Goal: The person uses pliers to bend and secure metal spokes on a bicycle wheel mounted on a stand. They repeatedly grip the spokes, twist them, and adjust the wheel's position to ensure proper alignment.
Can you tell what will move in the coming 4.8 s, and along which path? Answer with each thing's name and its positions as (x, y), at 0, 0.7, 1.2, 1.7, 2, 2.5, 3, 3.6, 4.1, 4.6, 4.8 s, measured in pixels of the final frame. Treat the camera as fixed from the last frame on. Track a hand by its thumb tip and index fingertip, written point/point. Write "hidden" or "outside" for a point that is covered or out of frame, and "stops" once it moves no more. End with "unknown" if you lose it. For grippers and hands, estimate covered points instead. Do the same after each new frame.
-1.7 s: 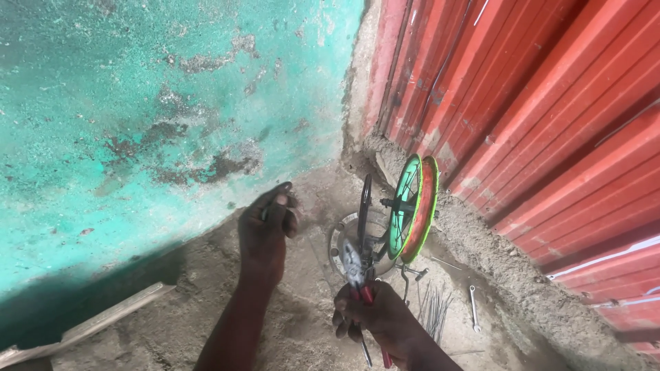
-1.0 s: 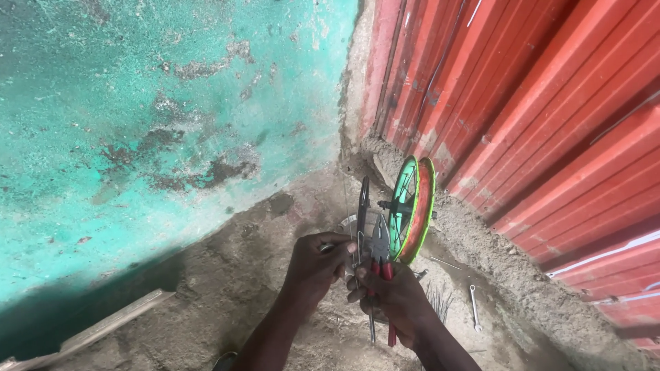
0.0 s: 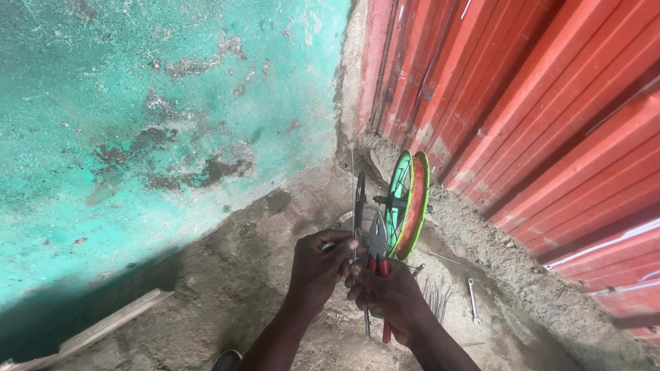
red-handled pliers: (378, 259) (379, 259) (381, 259) (375, 260) (359, 256) (356, 251) (355, 254) (357, 255) (362, 259) stops
thin metal spoke: (354, 211) (352, 212) (352, 209) (358, 214) (342, 206) (346, 217) (353, 226) (357, 227) (359, 237) (342, 254) (322, 233)
left hand: (354, 246)/(355, 242) (353, 243)/(356, 237) (350, 238)/(356, 235) (349, 240)/(353, 249) (326, 232)/(332, 238) (327, 238)/(333, 242) (331, 244)/(336, 247) (330, 246)/(338, 247) (338, 253)/(345, 250) (338, 254)/(347, 254) (322, 240)/(328, 240)
right hand: (353, 269)/(348, 275) (355, 269)/(349, 273) (358, 269)/(357, 275) (356, 278)/(351, 272) (363, 266)/(342, 254) (353, 274)/(344, 262) (357, 281)/(355, 246) (355, 270)/(348, 259) (357, 274)/(349, 277) (353, 274)/(354, 279) (358, 267)/(348, 276)

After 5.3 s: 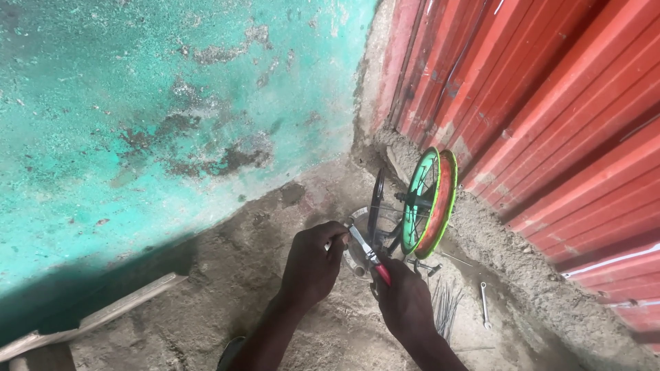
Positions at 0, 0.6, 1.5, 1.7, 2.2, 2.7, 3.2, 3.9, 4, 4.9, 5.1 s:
red-handled pliers: (376, 264) (375, 266) (370, 314) (371, 315) (377, 300) (391, 288) (393, 286) (388, 290) (385, 292) (379, 297) (377, 302)
thin metal spoke: (345, 231) (343, 231) (340, 257) (344, 257) (352, 252) (351, 250) (357, 250) stops
left hand: (342, 239)/(349, 242) (340, 241)/(347, 237) (345, 268)/(343, 271) (348, 267)/(343, 273) (351, 255)/(353, 266) (348, 257)/(351, 261) (355, 256)/(359, 259) (355, 257)/(361, 261) (356, 255)/(362, 262) stops
right hand: (378, 275)/(378, 260) (375, 282)/(374, 274) (359, 350)/(365, 354) (362, 349)/(367, 361) (375, 317)/(370, 340) (394, 309)/(383, 308) (389, 301)/(408, 261) (390, 311)/(378, 313) (387, 316)/(373, 306) (386, 321)/(362, 318) (374, 326)/(361, 327)

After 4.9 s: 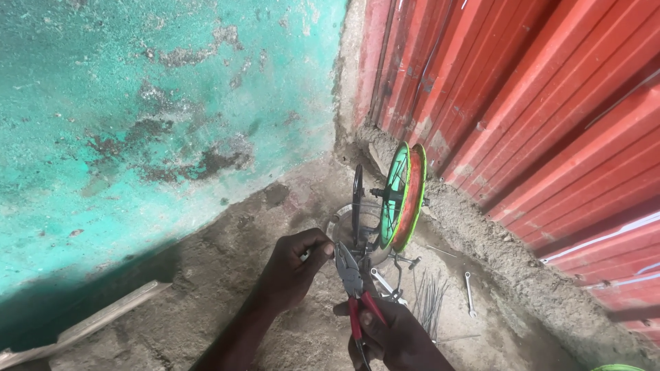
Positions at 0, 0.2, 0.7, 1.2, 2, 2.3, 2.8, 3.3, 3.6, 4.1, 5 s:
red-handled pliers: (357, 293) (353, 297) (352, 291) (359, 289) (362, 306) (362, 299) (361, 302) (360, 303) (359, 303) stops
left hand: (330, 250)/(332, 260) (330, 247)/(333, 260) (334, 240)/(341, 242) (340, 242)/(343, 251) (339, 253)/(340, 266) (340, 250)/(345, 264) (335, 248)/(329, 268) stops
right hand: (363, 315)/(342, 314) (350, 321)/(339, 323) (345, 312)/(331, 301) (357, 308)/(336, 306) (359, 325)/(361, 339) (357, 315)/(350, 335) (361, 322)/(343, 321) (362, 315)/(336, 325) (363, 320)/(335, 317) (360, 323)/(332, 320) (348, 321)/(344, 341)

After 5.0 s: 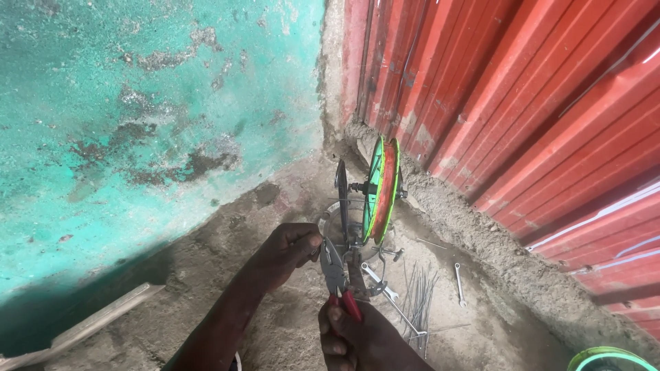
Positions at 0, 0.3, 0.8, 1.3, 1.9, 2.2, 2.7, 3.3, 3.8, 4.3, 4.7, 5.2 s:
red-handled pliers: (338, 291) (338, 296) (340, 289) (339, 287) (344, 286) (341, 287) (342, 288) (343, 290) (343, 293) (343, 293) (353, 283) (371, 263)
left hand: (318, 241)/(313, 256) (319, 243)/(315, 260) (323, 242)/(326, 260) (324, 240)/(324, 258) (324, 238)/(316, 256) (327, 241)/(327, 258) (328, 240)/(328, 257) (329, 241)/(329, 258) (322, 246)/(321, 260) (320, 247)/(323, 262) (321, 240)/(325, 254) (322, 237)/(325, 245)
right hand: (332, 306)/(329, 325) (331, 314)/(326, 334) (338, 304)/(315, 310) (338, 304)/(313, 305) (343, 301)/(323, 298) (340, 303)/(319, 298) (341, 302)/(313, 308) (338, 305)/(313, 309) (334, 312)/(333, 331) (337, 314)/(336, 332) (355, 302)/(331, 299) (366, 279)/(363, 280)

